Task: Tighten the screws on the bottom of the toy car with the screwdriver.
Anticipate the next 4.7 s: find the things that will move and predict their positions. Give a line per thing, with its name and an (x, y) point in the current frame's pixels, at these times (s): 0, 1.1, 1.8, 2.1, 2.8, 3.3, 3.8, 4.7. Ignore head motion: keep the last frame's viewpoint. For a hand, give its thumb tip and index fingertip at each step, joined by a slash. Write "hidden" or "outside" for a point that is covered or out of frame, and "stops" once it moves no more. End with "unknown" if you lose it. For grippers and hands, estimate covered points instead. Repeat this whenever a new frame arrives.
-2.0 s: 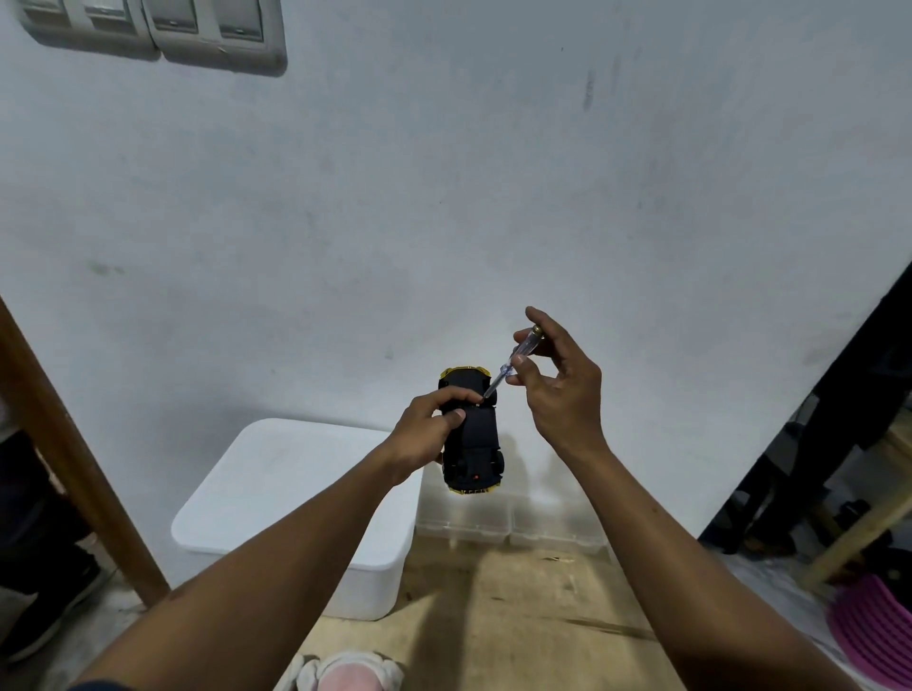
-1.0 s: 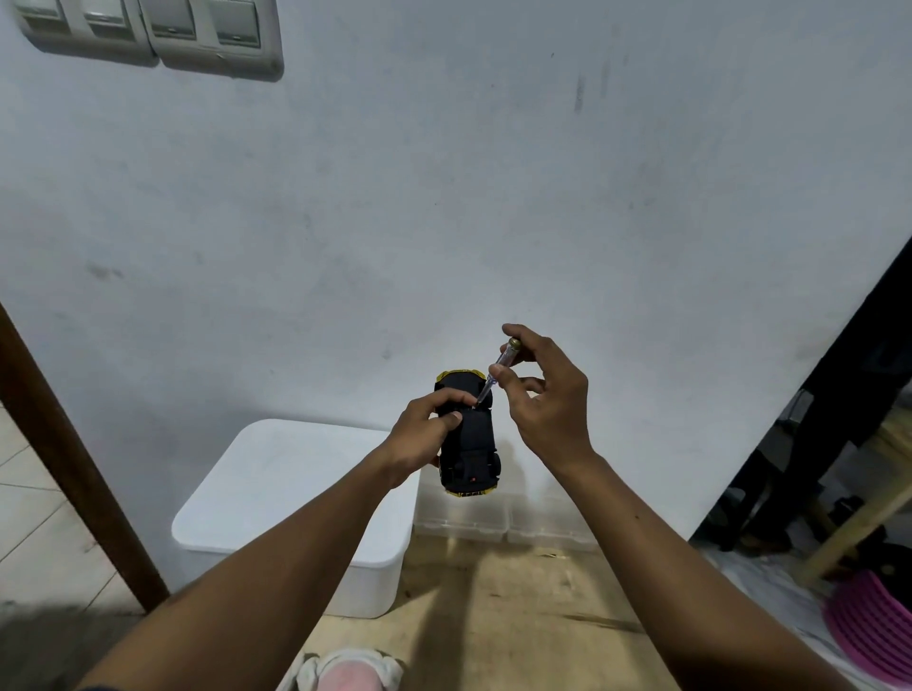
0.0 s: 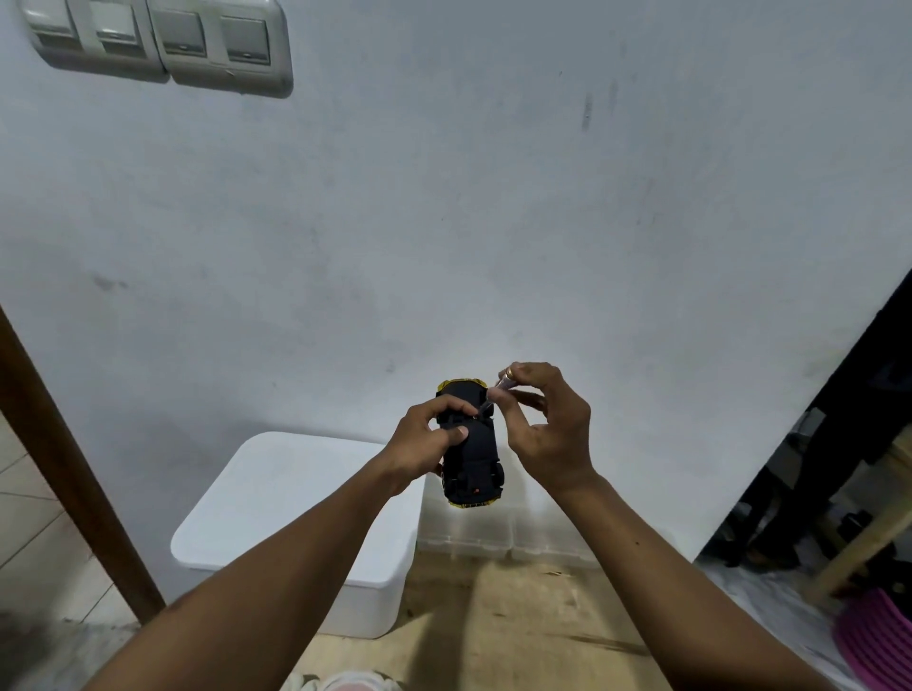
clear-handled screwdriver: (497, 390) (486, 390) (479, 395) (484, 392) (482, 393) (478, 390) stops
left hand: (462, 428)/(477, 414) (457, 431)/(470, 416) (446, 429)/(452, 419) (440, 426)/(447, 421) (446, 432)/(456, 427) (437, 431)/(445, 427) stops
right hand: (500, 390)/(513, 370) (488, 387)/(496, 366) (483, 398)/(494, 370) (493, 395)/(507, 364) (488, 390)/(491, 353) (477, 390)/(489, 358) (483, 389)/(486, 354) (483, 394)/(485, 347)

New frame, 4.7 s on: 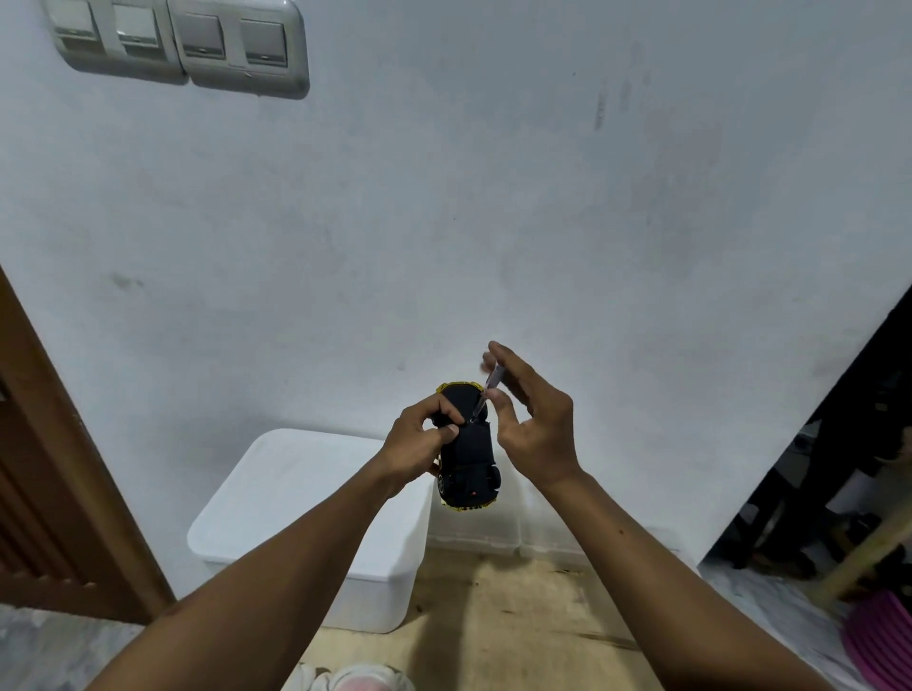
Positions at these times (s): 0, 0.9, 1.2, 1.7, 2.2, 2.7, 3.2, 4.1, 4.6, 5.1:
gold toy car: (466, 445) (462, 437) (461, 439) (461, 439) (466, 436) (465, 434) (467, 449) (470, 460) (479, 474) (479, 534)
clear-handled screwdriver: (487, 389) (485, 382) (486, 382) (489, 380) (503, 377) (516, 380) (526, 380) (544, 402) (551, 414) (566, 451)
left hand: (449, 427)/(458, 423) (445, 421)/(453, 418) (445, 423)/(455, 420) (443, 423)/(453, 418) (449, 418)/(459, 392) (463, 416)/(463, 398) (471, 417)/(468, 404) (482, 446)/(481, 427) (493, 468)/(485, 440) (516, 529)/(489, 486)
right hand: (496, 391)/(498, 344) (494, 380)/(502, 345) (493, 381)/(497, 346) (490, 381)/(504, 341) (503, 376)/(527, 338) (520, 371)/(547, 337) (527, 373)/(556, 340) (548, 392)/(577, 366) (556, 406)/(584, 382) (571, 439)/(595, 415)

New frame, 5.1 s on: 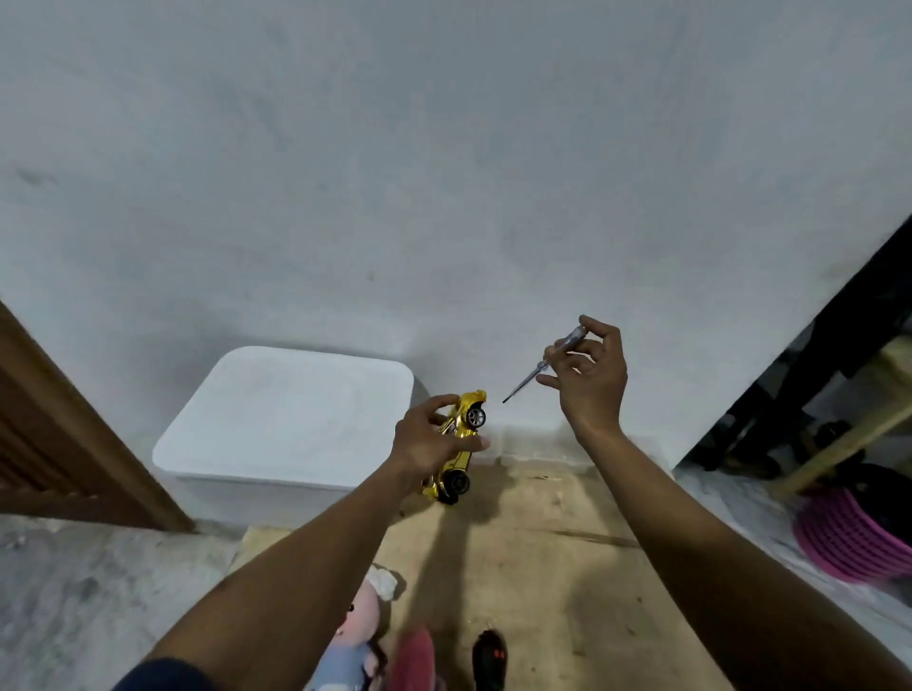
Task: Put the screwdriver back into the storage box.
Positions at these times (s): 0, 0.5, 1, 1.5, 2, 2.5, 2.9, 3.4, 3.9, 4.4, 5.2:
gold toy car: (456, 447) (461, 518) (460, 538) (450, 536) stops
clear-handled screwdriver: (546, 363) (554, 436) (541, 448) (532, 406) (511, 444) (494, 455) (482, 451) (468, 453) hidden hidden hidden
small clear plastic box with lid: (457, 443) (457, 443) (457, 443) (457, 443) (457, 443) (458, 445) (460, 440) (459, 427) (460, 425) (466, 439) (467, 442)
left hand: (491, 441)/(466, 400) (493, 507)/(454, 470) (484, 520)/(455, 499) (472, 469)/(461, 448) (437, 441)/(439, 420) (434, 440)/(440, 423) (435, 439)/(442, 423) (440, 417)/(450, 404) (448, 419)/(450, 403) (438, 436)/(447, 424) (452, 456)/(454, 427)
right hand: (552, 351)/(579, 325) (557, 424)/(576, 399) (542, 438)/(559, 411) (531, 414)/(532, 394) (483, 460)/(480, 435) (477, 460)/(472, 435) (480, 463)/(475, 436) (474, 457)/(458, 445) (455, 451)/(445, 442) (484, 452)/(474, 431) (489, 456)/(486, 435)

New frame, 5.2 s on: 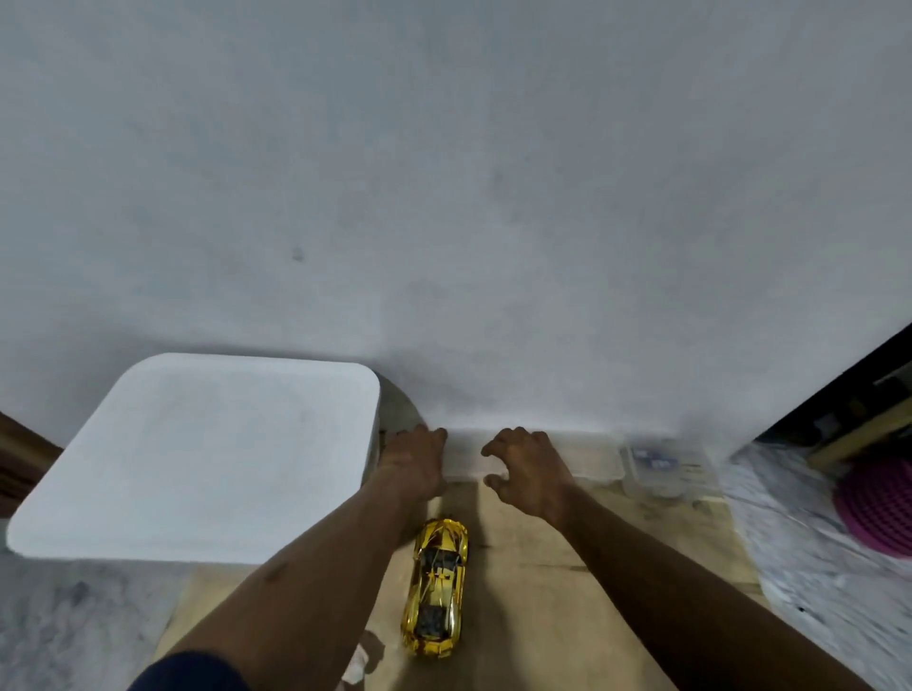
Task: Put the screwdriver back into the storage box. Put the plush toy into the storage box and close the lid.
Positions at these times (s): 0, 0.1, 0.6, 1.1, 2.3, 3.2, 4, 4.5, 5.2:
white storage box lid: (204, 456) (204, 456) (204, 456) (230, 458) (445, 455) (650, 639) (666, 612) stops
pink plush in blue outfit: (353, 667) (353, 667) (353, 667) (353, 667) (353, 667) (353, 667) (353, 667) outside outside
left hand: (436, 480)/(439, 439) (451, 478)/(449, 440) (241, 406)/(231, 395) (104, 426)/(84, 430) (281, 417)/(275, 429) (560, 605)/(529, 584) (386, 660)/(379, 648) outside/(176, 652) outside/(109, 660)
right hand: (484, 476)/(481, 446) (490, 471)/(488, 443) (406, 436)/(417, 417) (335, 430)/(366, 430) (583, 413)/(633, 426) (759, 631)/(794, 634) (531, 632)/(533, 613) outside/(300, 636) outside/(234, 638)

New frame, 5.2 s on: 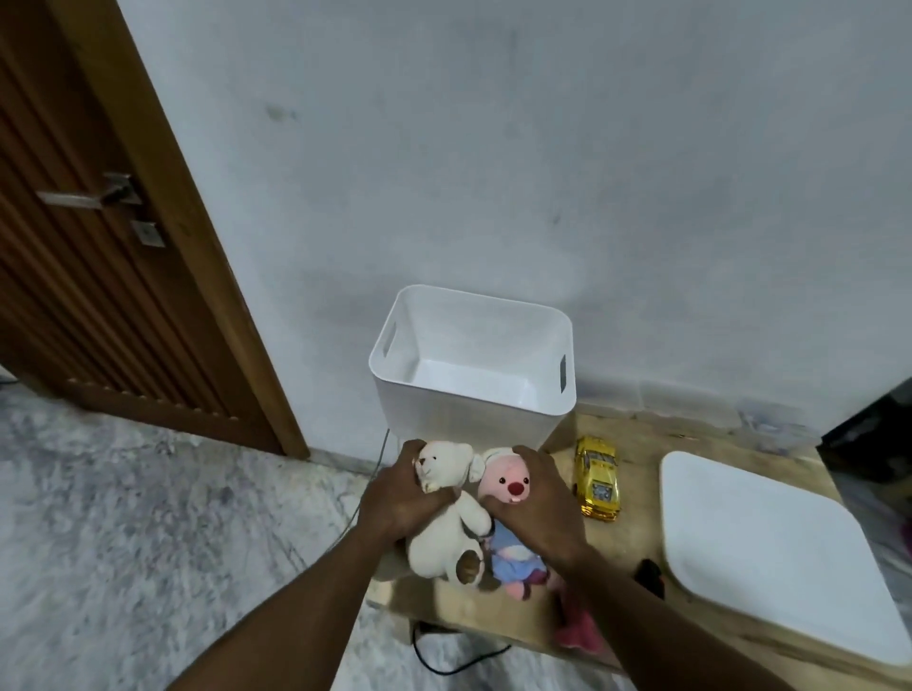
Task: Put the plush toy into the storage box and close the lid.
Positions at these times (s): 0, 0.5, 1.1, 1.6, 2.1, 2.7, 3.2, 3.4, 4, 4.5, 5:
white teddy bear: (442, 513) (446, 361) (459, 362) (453, 382) stops
pink plush in blue outfit: (512, 521) (523, 375) (506, 379) (510, 390) stops
pink dolphin plush: (579, 627) (579, 627) (579, 627) (579, 627) (579, 627) (588, 601) (598, 541) (584, 456) (456, 335) (448, 351) (449, 367)
black remote control: (648, 578) (648, 578) (648, 578) (648, 578) (648, 578) (647, 597) (677, 522) (677, 434) (527, 346) (473, 382) (473, 382)
left hand: (459, 491)/(434, 450) (461, 331)/(432, 285) (468, 338)/(447, 313) (463, 333)/(448, 321) (556, 388)/(556, 387) (626, 604)/(594, 557) (648, 548)/(620, 496) (630, 459)/(607, 412) (486, 345)/(471, 309) (461, 328)/(439, 317) (506, 323)/(494, 305)
right hand: (477, 497)/(510, 451) (498, 351)/(540, 304) (481, 354)/(506, 331) (493, 333)/(506, 318) (610, 405)/(606, 409) (634, 599)/(652, 568) (661, 521)/(679, 496) (656, 440)/(682, 414) (512, 343)/(529, 310) (478, 349)/(496, 330) (548, 324)/(549, 311)

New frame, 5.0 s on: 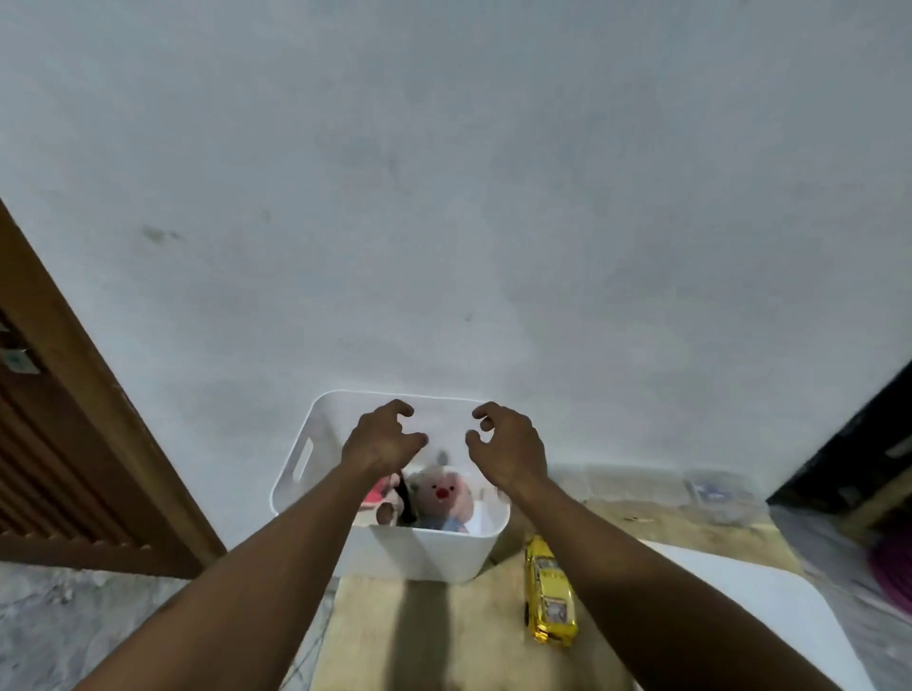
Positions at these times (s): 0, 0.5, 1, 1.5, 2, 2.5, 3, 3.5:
white storage box lid: (762, 620) (762, 620) (746, 657) (753, 649) (636, 486) (410, 459) (408, 469) (406, 469)
left hand: (426, 435)/(414, 413) (633, 511)/(626, 498) (656, 611)/(632, 610) (642, 585)/(632, 588) (527, 429)/(525, 427) (290, 423)/(293, 424) (303, 429)/(301, 434) (316, 412)/(311, 413)
right hand: (470, 433)/(472, 416) (733, 537)/(724, 525) (841, 645)/(854, 639) (851, 621)/(873, 647) (730, 449)/(743, 470) (492, 416)/(521, 425) (488, 425)/(515, 430) (491, 418)/(505, 397)

